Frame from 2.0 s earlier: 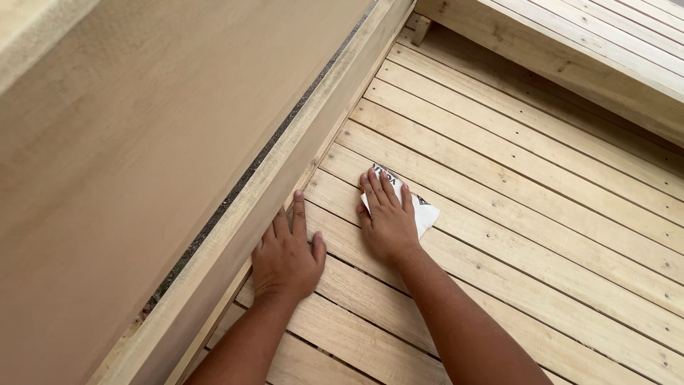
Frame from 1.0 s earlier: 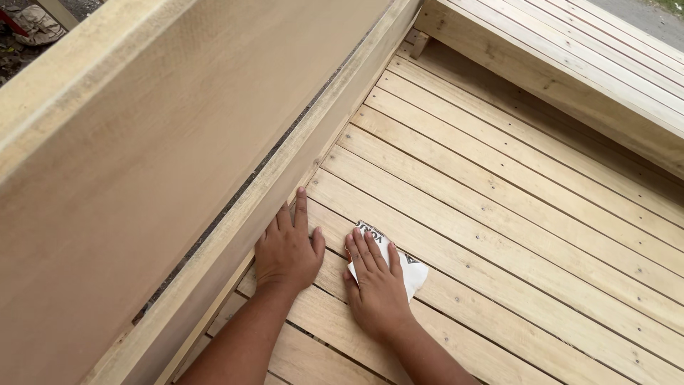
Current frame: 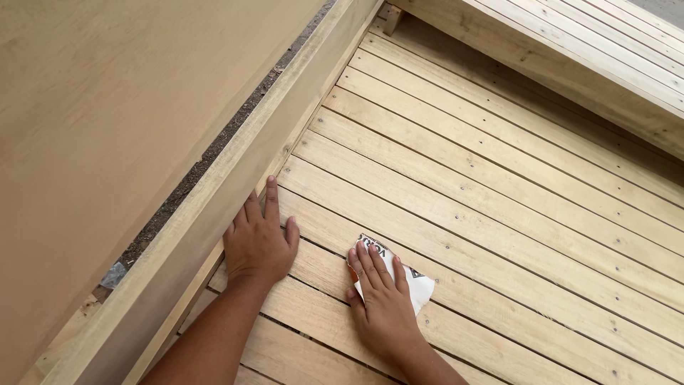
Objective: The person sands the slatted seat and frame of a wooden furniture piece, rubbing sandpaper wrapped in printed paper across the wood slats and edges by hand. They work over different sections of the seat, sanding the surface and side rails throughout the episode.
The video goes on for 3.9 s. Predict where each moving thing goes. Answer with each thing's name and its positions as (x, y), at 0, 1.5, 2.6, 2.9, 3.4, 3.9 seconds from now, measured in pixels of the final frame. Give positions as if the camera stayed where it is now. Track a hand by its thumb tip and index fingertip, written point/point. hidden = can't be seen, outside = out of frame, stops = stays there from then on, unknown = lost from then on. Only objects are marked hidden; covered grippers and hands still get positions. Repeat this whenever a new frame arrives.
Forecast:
white printed sandpaper sheet: (393, 277) (404, 176) (424, 272) (438, 240) (441, 249) (450, 210)
right hand: (347, 289)/(352, 248) (366, 173)/(375, 145) (383, 274)/(394, 237) (400, 230)/(414, 199) (402, 235)/(418, 207) (411, 189)/(434, 167)

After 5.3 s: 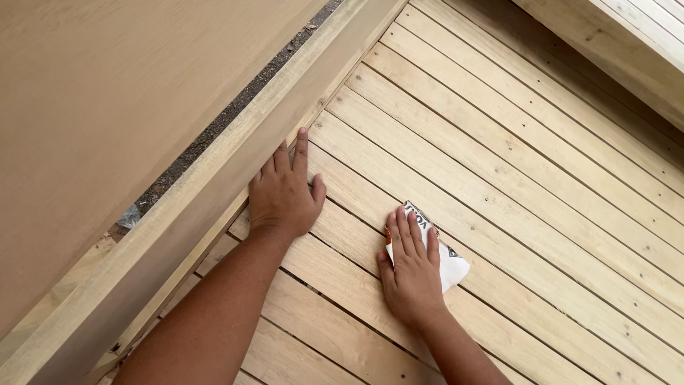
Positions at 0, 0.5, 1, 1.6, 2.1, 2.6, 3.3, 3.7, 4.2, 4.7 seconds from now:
white printed sandpaper sheet: (427, 249) (426, 148) (412, 250) (390, 125) (393, 215) (391, 139) (405, 119) (405, 225) (408, 133) (420, 262)
right hand: (380, 251)/(393, 213) (386, 137)/(397, 108) (365, 263)/(369, 221) (349, 122)/(357, 91) (347, 222)/(350, 184) (347, 136)/(357, 106) (364, 114)/(372, 86) (362, 241)/(365, 202) (366, 130)/(374, 100) (374, 270)/(382, 231)

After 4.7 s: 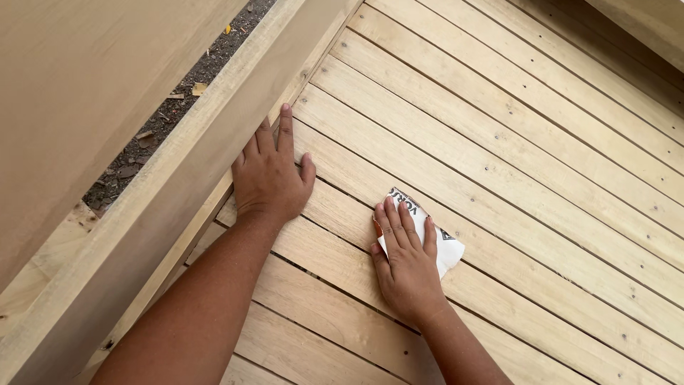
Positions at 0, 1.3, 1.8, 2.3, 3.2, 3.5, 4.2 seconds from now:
white printed sandpaper sheet: (420, 235) (467, 140) (433, 259) (473, 133) (387, 106) (385, 234) (345, 136)
left hand: (304, 157)/(281, 106) (293, 164)/(269, 113) (295, 159)/(271, 108) (298, 162)/(274, 112) (301, 162)/(274, 112) (291, 163)/(265, 118) (254, 175)/(221, 157)
right hand: (374, 246)/(380, 206) (426, 123)/(445, 96) (383, 251)/(407, 214) (431, 113)/(453, 88) (340, 99)/(352, 66) (340, 244)/(340, 202) (297, 138)/(311, 99)

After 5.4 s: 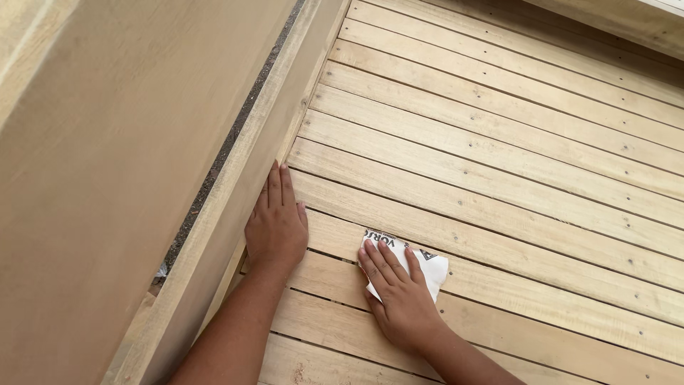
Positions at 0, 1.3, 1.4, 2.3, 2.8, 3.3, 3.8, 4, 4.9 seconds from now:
white printed sandpaper sheet: (406, 268) (442, 191) (440, 180) (455, 195) (473, 250) (472, 206) (464, 248) (463, 201) (459, 273)
left hand: (304, 200)/(283, 165) (323, 210)/(315, 181) stops
right hand: (366, 288)/(360, 248) (403, 192)/(402, 163) (401, 177)/(404, 147) (418, 227)/(422, 174) (442, 270)/(452, 243) (430, 197)/(440, 166) (420, 236)/(441, 204) (419, 192)/(440, 166) (410, 263)/(430, 227)

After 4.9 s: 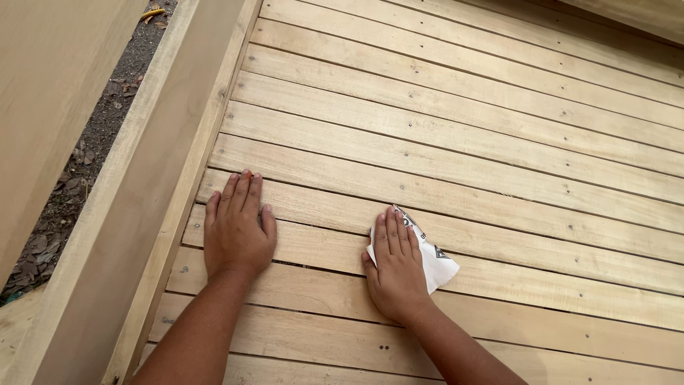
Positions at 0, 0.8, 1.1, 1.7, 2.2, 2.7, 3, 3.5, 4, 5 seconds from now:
white printed sandpaper sheet: (413, 255) (401, 174) (401, 253) (400, 240) (419, 173) (414, 150) (404, 254) (392, 206) (371, 147) (358, 207)
left hand: (265, 207)/(254, 176) (264, 207)/(253, 176) (266, 207)/(255, 175) (267, 206)/(256, 175) (269, 206)/(258, 175) (270, 206)/(258, 174) (273, 204)/(260, 172) (275, 204)/(262, 172) (273, 205)/(260, 173) (278, 205)/(265, 173)
right hand: (364, 250)/(382, 211) (361, 165)/(380, 134) (352, 248)/(367, 208) (350, 244)/(365, 203) (374, 162)/(392, 132) (369, 137)/(389, 110) (356, 255)/(367, 213) (345, 208)/(357, 170) (323, 138)/(340, 107) (314, 220)/(315, 180)

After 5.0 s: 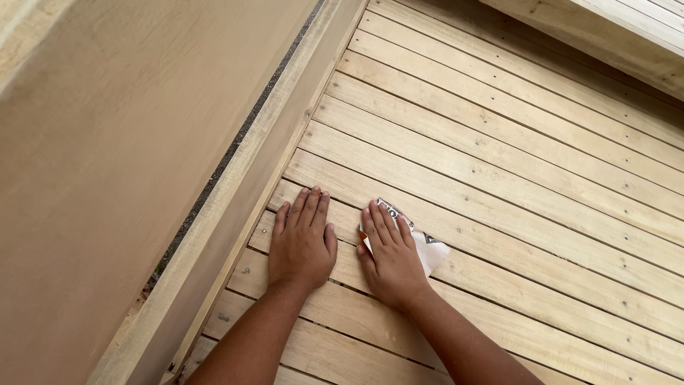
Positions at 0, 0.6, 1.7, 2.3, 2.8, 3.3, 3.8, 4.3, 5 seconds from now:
white printed sandpaper sheet: (405, 241) (405, 279) (347, 224) (362, 201) (338, 283) (411, 122) (320, 307) (406, 121) (318, 307)
left hand: (330, 225)/(322, 191) (326, 224)/(320, 191) (353, 236)/(387, 208) (390, 217)/(403, 199) (361, 311)/(384, 275) (441, 136)/(456, 112) (340, 339)/(371, 303) (437, 133)/(453, 114) (348, 326)/(378, 294)
right hand: (359, 245)/(367, 207) (358, 284)/(365, 242) (466, 227)/(486, 209) (446, 231)/(484, 219) (441, 232)/(480, 221) (443, 226)/(486, 217) (442, 218)/(483, 210) (443, 225)/(486, 214) (435, 252)/(467, 230)

